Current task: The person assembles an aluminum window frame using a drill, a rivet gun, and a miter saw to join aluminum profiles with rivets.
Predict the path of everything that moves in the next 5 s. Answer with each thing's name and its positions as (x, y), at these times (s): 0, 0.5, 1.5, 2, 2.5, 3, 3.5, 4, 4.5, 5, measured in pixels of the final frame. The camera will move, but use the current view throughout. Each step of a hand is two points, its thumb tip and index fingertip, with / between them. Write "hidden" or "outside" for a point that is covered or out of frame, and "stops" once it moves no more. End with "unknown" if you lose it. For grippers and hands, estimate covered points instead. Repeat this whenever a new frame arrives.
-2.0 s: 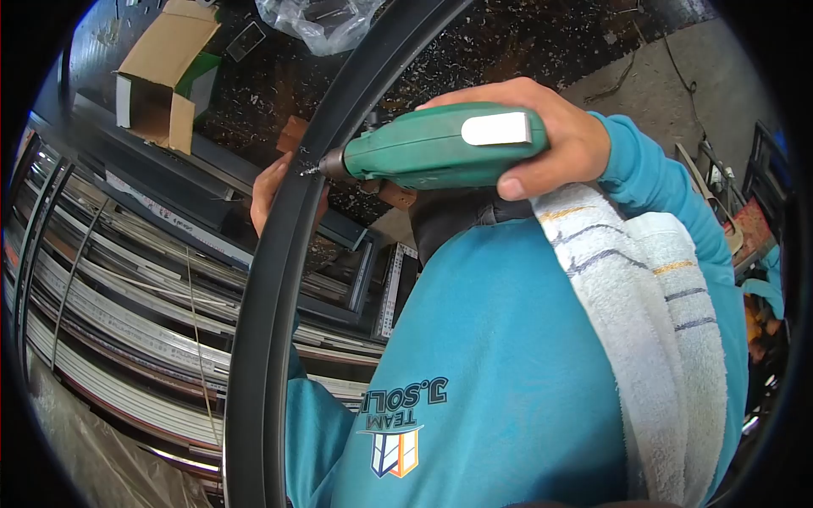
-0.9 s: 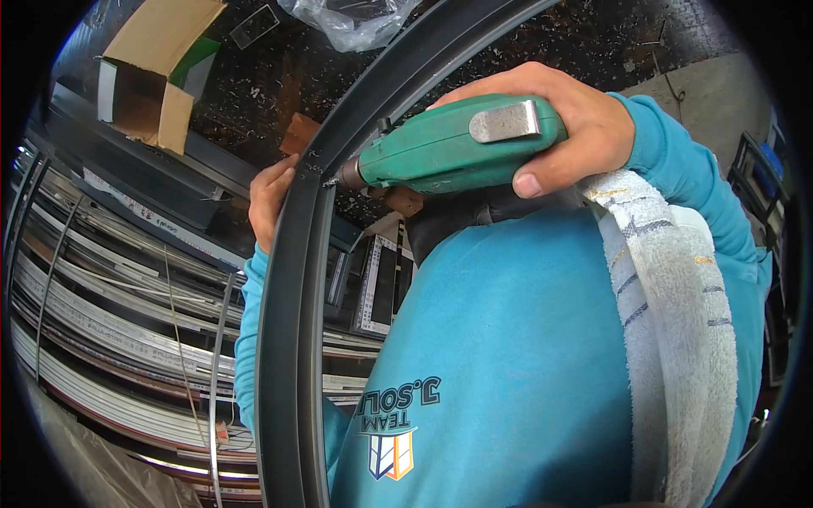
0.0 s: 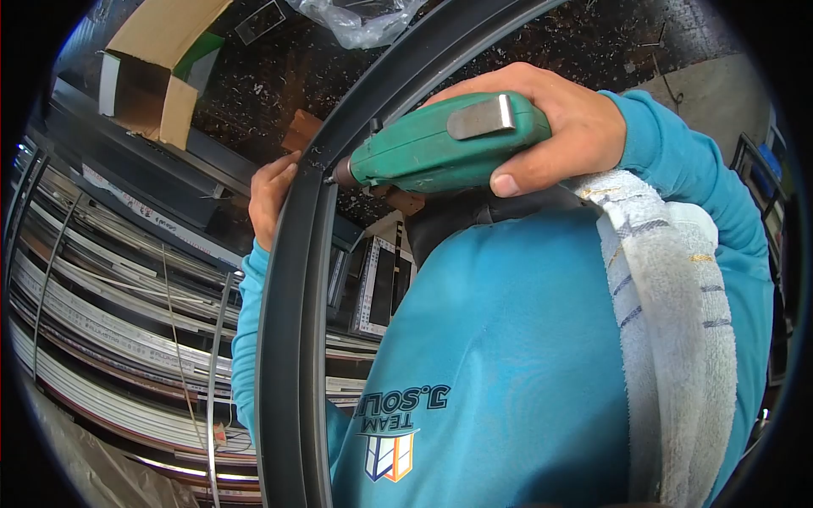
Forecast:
green electric drill: (445, 142) (589, 154) (692, 18) stops
hand rivet gun: hidden hidden hidden hidden hidden hidden hidden outside (381, 22) (461, 192)
dark three-sided aluminum window frame: (315, 171) (307, 200) (320, 159) (322, 161) (324, 158) (312, 187) (359, 99) (327, 155) (319, 162) (320, 164)
left hand: (303, 185)/(290, 164) (317, 182)/(291, 162) (321, 183)/(293, 165) (310, 179)/(291, 166) (318, 181)/(291, 160) (318, 181)/(291, 161) (315, 182)/(295, 164) (320, 176)/(290, 159) (320, 177)/(294, 161) (336, 191)/(298, 166)
right hand: (504, 191)/(429, 128) (683, 231)/(599, 130) outside outside outside (341, 175)/(333, 166) (325, 178)/(316, 171) outside unknown

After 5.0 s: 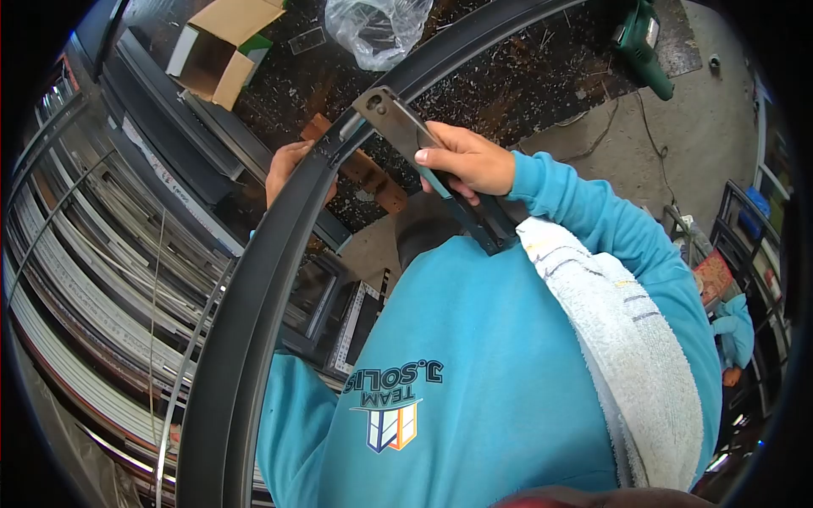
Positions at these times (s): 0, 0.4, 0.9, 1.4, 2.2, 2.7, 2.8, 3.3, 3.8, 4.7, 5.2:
green electric drill: (639, 42) (639, 42) (639, 42) (639, 42) (639, 42) (639, 42) (639, 42) (639, 42) (646, 46) (658, 53) (520, 106)
hand rivet gun: (426, 152) (412, 167) (400, 186) (394, 199) (406, 185) (381, 216) (388, 205) (628, 215) hidden hidden hidden
left hand: (336, 177)/(311, 151) (334, 174)/(310, 148) (333, 174)/(311, 147) (327, 172)/(308, 149) (333, 173)/(313, 150) (334, 171)/(313, 148) (332, 169)/(313, 146) (335, 168)/(313, 145) (339, 167)/(313, 141) (332, 159)/(302, 153) (349, 160)/(306, 148)
right hand: (421, 155)/(422, 160) (409, 167)/(415, 170) (398, 175)/(408, 176) (399, 192)/(387, 225) (466, 200)/(455, 211) (384, 263)/(371, 263) (381, 254)/(372, 251) (694, 265)/(676, 219) outside (647, 68)/(673, 39) (590, 109)/(488, 74)

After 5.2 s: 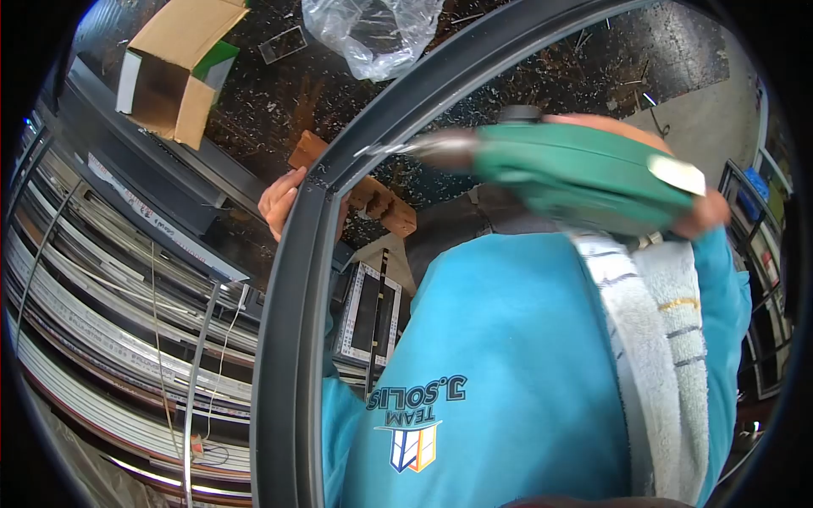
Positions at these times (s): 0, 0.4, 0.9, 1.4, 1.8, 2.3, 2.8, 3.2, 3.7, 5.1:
green electric drill: (578, 171) (445, 157) (411, 93) (718, 223) (671, 33) (648, 37) stops
hand rivet gun: hidden hidden hidden hidden hidden outside outside (740, 183) (558, 86) (403, 131)
dark three-sided aluminum window frame: (324, 184) (320, 191) (321, 198) (325, 186) (346, 249) stops
left hand: (350, 189)/(299, 189) (345, 189)/(294, 191) (346, 185)/(299, 186) (327, 201)/(283, 182) (287, 95)/(299, 74) (389, 30)/(405, 4) (376, 13)/(369, 1) outside (301, 37)/(310, 24) (253, 115)/(333, 110)
right hand: (667, 219)/(549, 131) (506, 167)/(417, 132) (418, 91)/(399, 116) (732, 271)/(727, 184) (654, 44)/(697, 30) outside unknown

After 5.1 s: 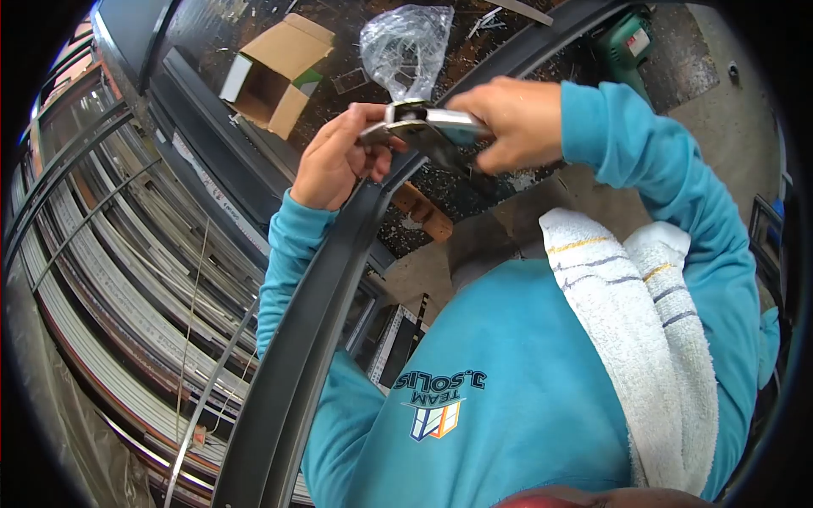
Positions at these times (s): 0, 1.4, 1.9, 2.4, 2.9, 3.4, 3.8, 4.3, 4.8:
green electric drill: (624, 51) (624, 51) (624, 51) (624, 51) (624, 51) (624, 51) (624, 51) (618, 47) (679, 59)
hand rivet gun: (434, 130) (440, 229) (453, 211) (436, 237) (632, 238) (743, 172) (685, 2) hidden hidden
dark three-sided aluminum window frame: (373, 193) (376, 189) (376, 190) (374, 188) (383, 194) (397, 183) (416, 137) (414, 133) (420, 142)
left hand: (346, 102)/(392, 111) (393, 195)/(362, 177) (394, 189)/(363, 175) (389, 188)/(362, 174) (388, 204)/(368, 181) (377, 198)/(368, 175) (379, 198)/(360, 174) (379, 196)/(357, 190) (378, 210)/(361, 203)
right hand: (487, 155)/(470, 131) (489, 258)/(432, 276) (538, 232)/(515, 249) (421, 270)/(414, 269) (678, 278)/(668, 243) (745, 198)/(745, 193) (674, 17)/(679, 10) (608, 27)/(644, 33) unknown

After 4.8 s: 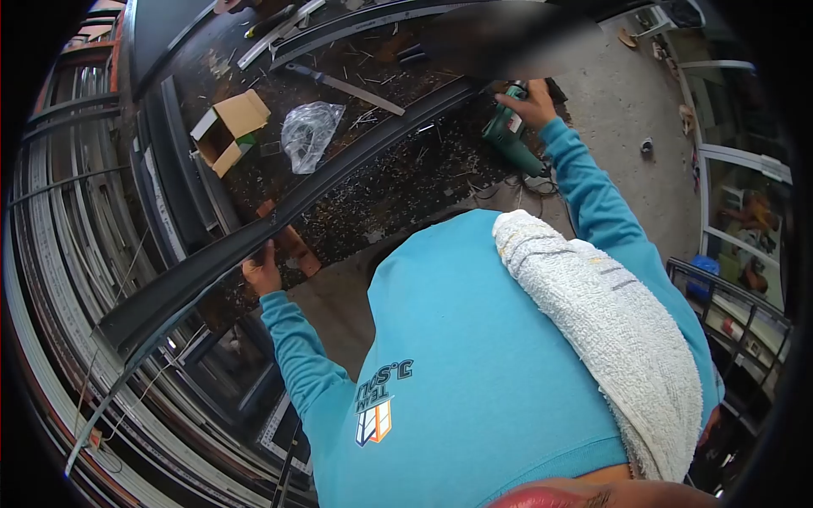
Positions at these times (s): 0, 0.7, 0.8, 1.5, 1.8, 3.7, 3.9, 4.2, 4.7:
dark three-sided aluminum window frame: (305, 197) (368, 161) (370, 160) (327, 118) (248, 177) hidden hidden hidden outside
left hand: (269, 242)/(259, 235) (306, 246)/(271, 251) (302, 248)/(276, 247) (305, 213)/(295, 211) (286, 214)/(267, 219) unknown
right hand: (500, 93)/(520, 59) (508, 77)/(504, 65) (504, 76)/(501, 60) unknown

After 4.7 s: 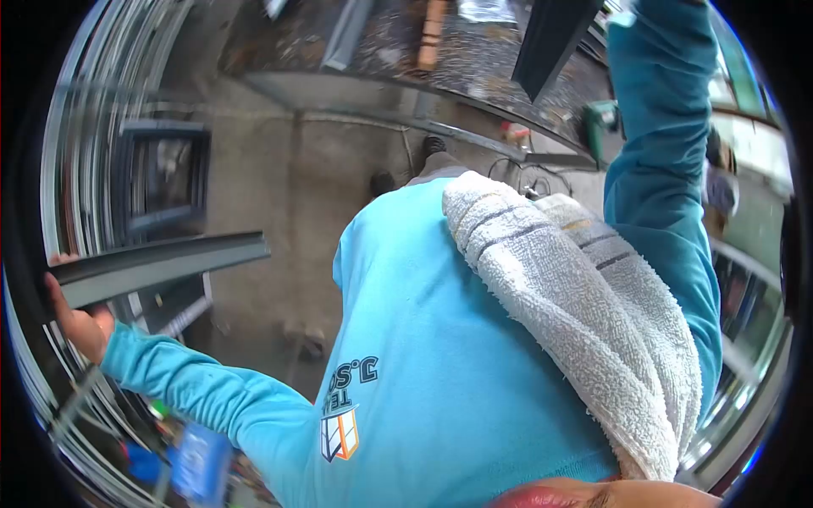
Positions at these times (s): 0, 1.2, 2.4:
dark three-sided aluminum window frame: (159, 264) (708, 105) (700, 85)
short dark aluminum profile: hidden (562, 12) (512, 47)
left hand: (50, 280)/(57, 254) (568, 12)/outside (512, 45)/(531, 30)

